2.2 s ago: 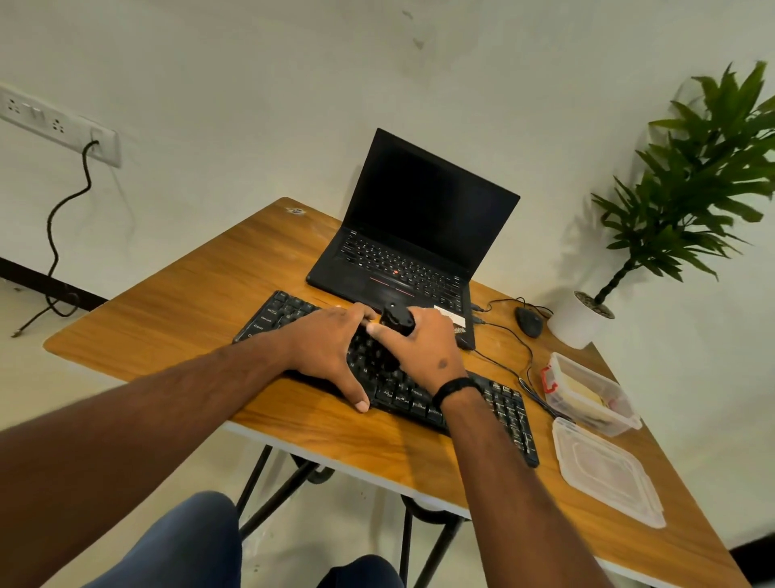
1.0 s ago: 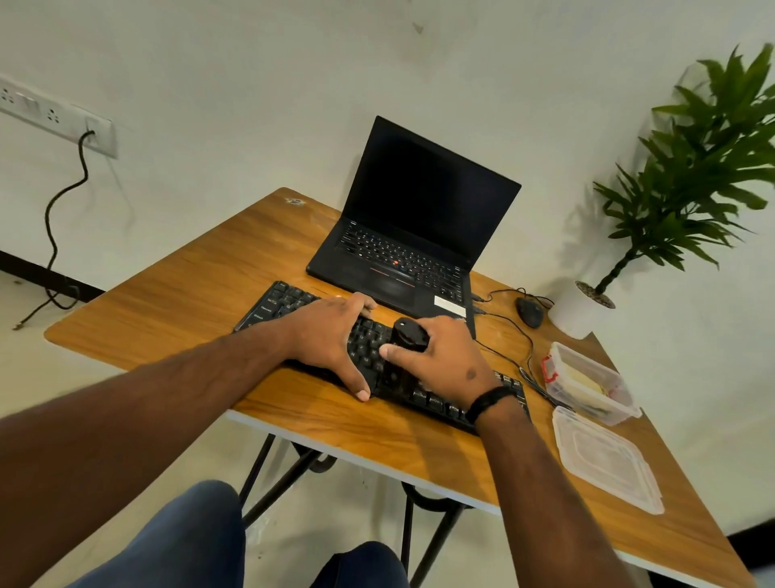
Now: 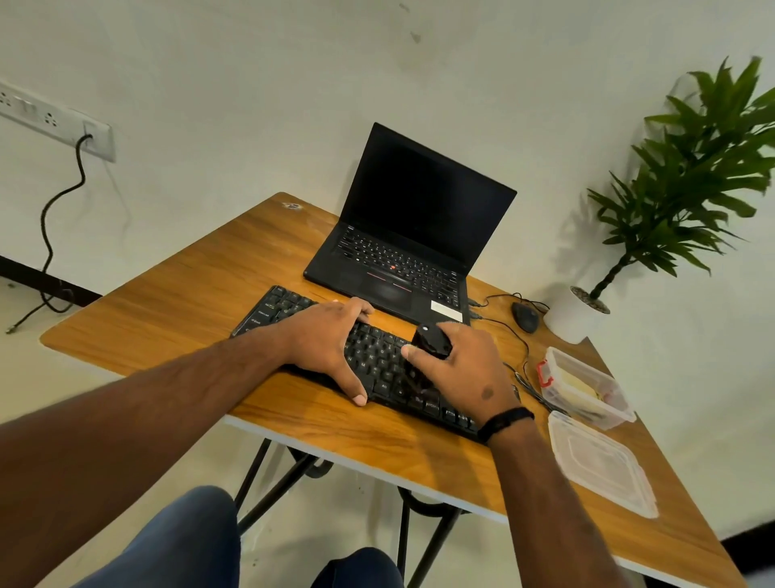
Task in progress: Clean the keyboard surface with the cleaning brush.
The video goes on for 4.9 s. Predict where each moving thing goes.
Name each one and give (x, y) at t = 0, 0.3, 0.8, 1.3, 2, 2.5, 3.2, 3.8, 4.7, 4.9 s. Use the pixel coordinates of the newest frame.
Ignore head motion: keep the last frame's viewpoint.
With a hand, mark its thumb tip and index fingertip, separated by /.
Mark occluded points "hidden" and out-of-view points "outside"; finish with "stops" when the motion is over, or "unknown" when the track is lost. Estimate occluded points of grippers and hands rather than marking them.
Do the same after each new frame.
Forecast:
black cleaning brush: (426, 352) (432, 378) (448, 356) (445, 357) (439, 339) (415, 336) (415, 330) (435, 339) (469, 354) (465, 351)
left hand: (365, 400)/(375, 310) (365, 400)/(376, 310) (365, 402)/(374, 310) (365, 400)/(376, 309) (364, 400)/(377, 310) (366, 402)/(376, 309) (365, 400)/(376, 309) (365, 402)/(376, 309) (448, 428)/(450, 332) (449, 429)/(447, 336)
right hand: (404, 352)/(422, 360) (405, 363)/(422, 369) (427, 354)/(444, 363) (427, 342)/(435, 359) (421, 324)/(434, 337) (398, 324)/(413, 343) (397, 321)/(410, 333) (415, 335)/(426, 331) (449, 341)/(467, 351) (443, 340)/(463, 352)

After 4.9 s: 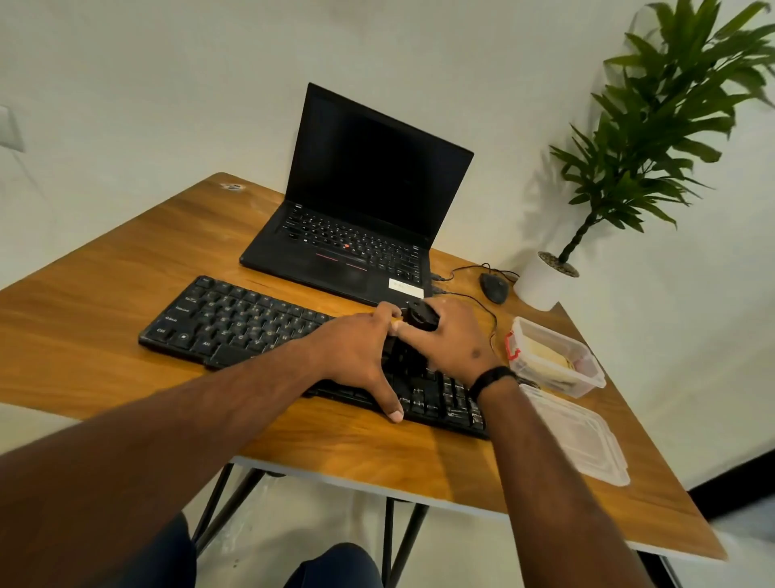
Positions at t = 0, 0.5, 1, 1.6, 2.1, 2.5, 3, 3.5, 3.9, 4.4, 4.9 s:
black cleaning brush: (415, 331) (421, 333) (427, 327) (442, 348) (431, 329) (447, 323) (426, 353) (422, 369) (441, 366) (456, 372) (454, 358)
right hand: (392, 321)/(413, 332) (398, 324)/(418, 333) (409, 319)/(425, 328) (418, 334)/(435, 340) (408, 330)/(422, 329) (421, 322)/(434, 317) (401, 347)/(416, 354) (398, 364)/(411, 361) (420, 361)/(432, 359) (429, 354)/(443, 364) (424, 349)/(440, 355)

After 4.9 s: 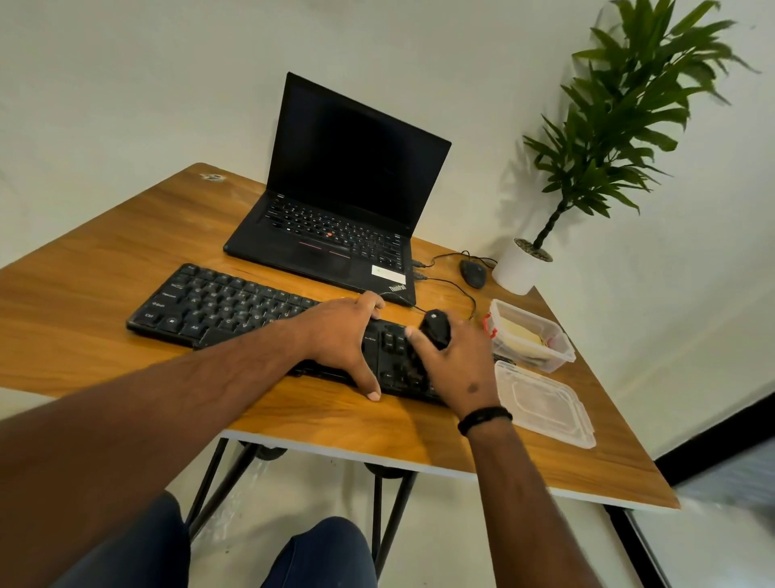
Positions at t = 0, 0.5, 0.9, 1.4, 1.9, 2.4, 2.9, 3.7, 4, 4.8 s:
black cleaning brush: (434, 335) (402, 336) (489, 331) (494, 362) (468, 310) (461, 315) (480, 313) (458, 319) (465, 323) (469, 321)
left hand: (380, 396)/(388, 302) (379, 398)/(385, 304) (379, 400)/(385, 303) (406, 388)/(423, 290) (405, 403)/(427, 296) (403, 408)/(428, 300) (403, 406)/(426, 300) stops
right hand: (405, 327)/(420, 332) (384, 321)/(397, 329) (498, 306)/(500, 311) (472, 344)/(503, 343) (460, 287)/(473, 293) (441, 298)/(460, 307) (463, 298)/(483, 303) (449, 302)/(454, 308) (458, 304)/(462, 312) (464, 302)/(470, 313)

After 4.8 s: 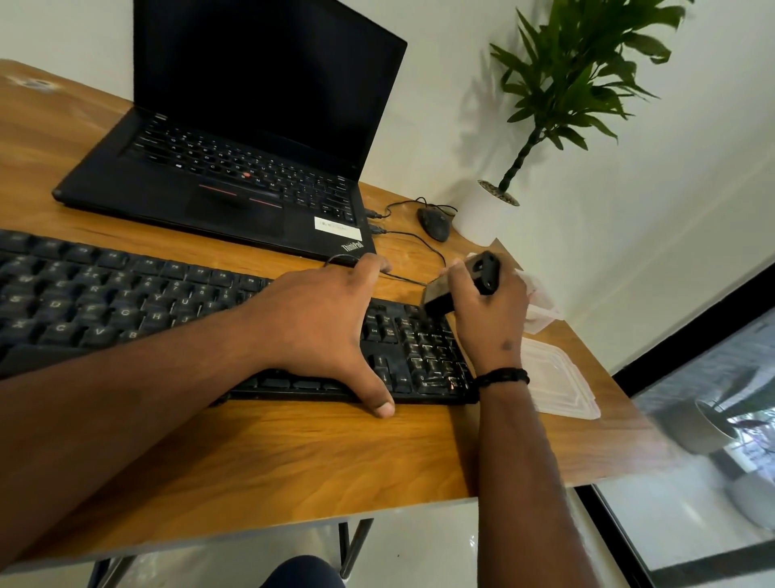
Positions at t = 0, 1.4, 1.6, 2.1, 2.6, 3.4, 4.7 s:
black cleaning brush: (461, 284) (432, 271) (454, 267) (447, 266) (438, 309) (435, 300) (426, 298)
right hand: (454, 258)/(461, 272) (406, 264)/(429, 274) (424, 265)/(447, 269) (430, 238)/(449, 259) (412, 282)/(430, 289) (411, 281)/(430, 293) (402, 315)/(405, 288)

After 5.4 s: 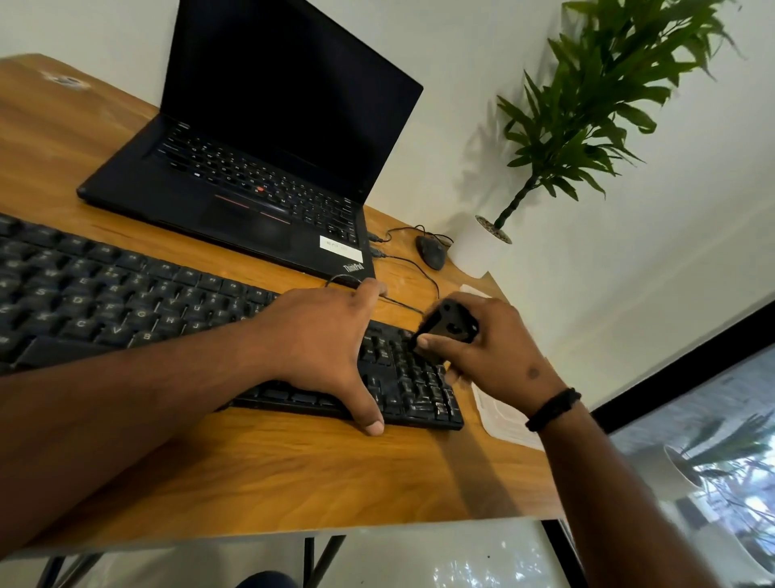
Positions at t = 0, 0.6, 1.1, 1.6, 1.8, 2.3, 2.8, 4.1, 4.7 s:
black cleaning brush: (444, 330) (409, 340) (415, 343) (402, 344) (471, 355) (465, 348) (415, 339) (434, 368) (454, 351)
right hand: (418, 337)/(426, 321) (385, 351)/(392, 330) (391, 353)/(398, 332) (376, 357)/(380, 330) (444, 357)/(453, 340) (440, 343)/(454, 333) (392, 332)/(414, 322) (407, 358)/(428, 357) (421, 352)/(437, 346)

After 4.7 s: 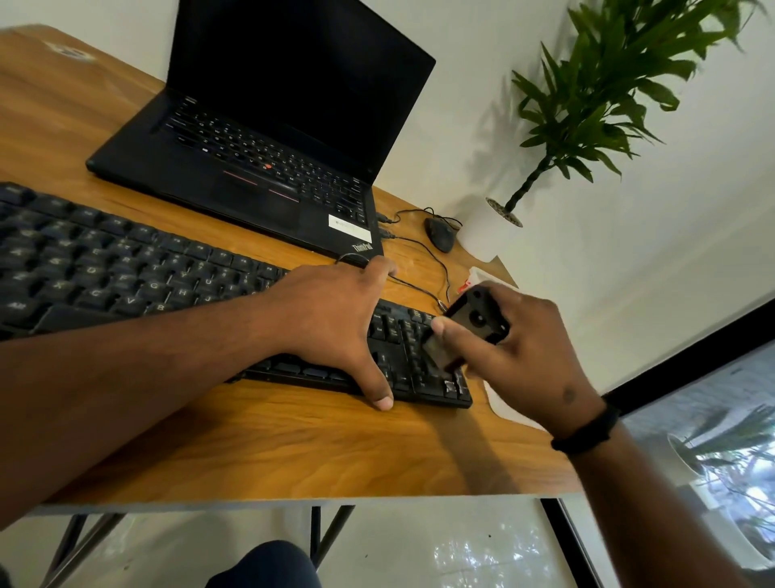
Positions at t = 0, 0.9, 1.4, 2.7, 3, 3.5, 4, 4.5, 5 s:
black cleaning brush: (465, 329) (500, 367) (490, 356) (472, 340) (451, 344) (455, 322) (451, 286) (422, 288) (461, 285)
right hand: (432, 328)/(448, 324) (474, 345)/(484, 346) (476, 334)/(491, 339) (449, 313)/(467, 317) (427, 321)/(444, 323) (432, 295)/(451, 306) (427, 267)/(448, 284) (404, 267)/(423, 284) (432, 274)/(456, 276)

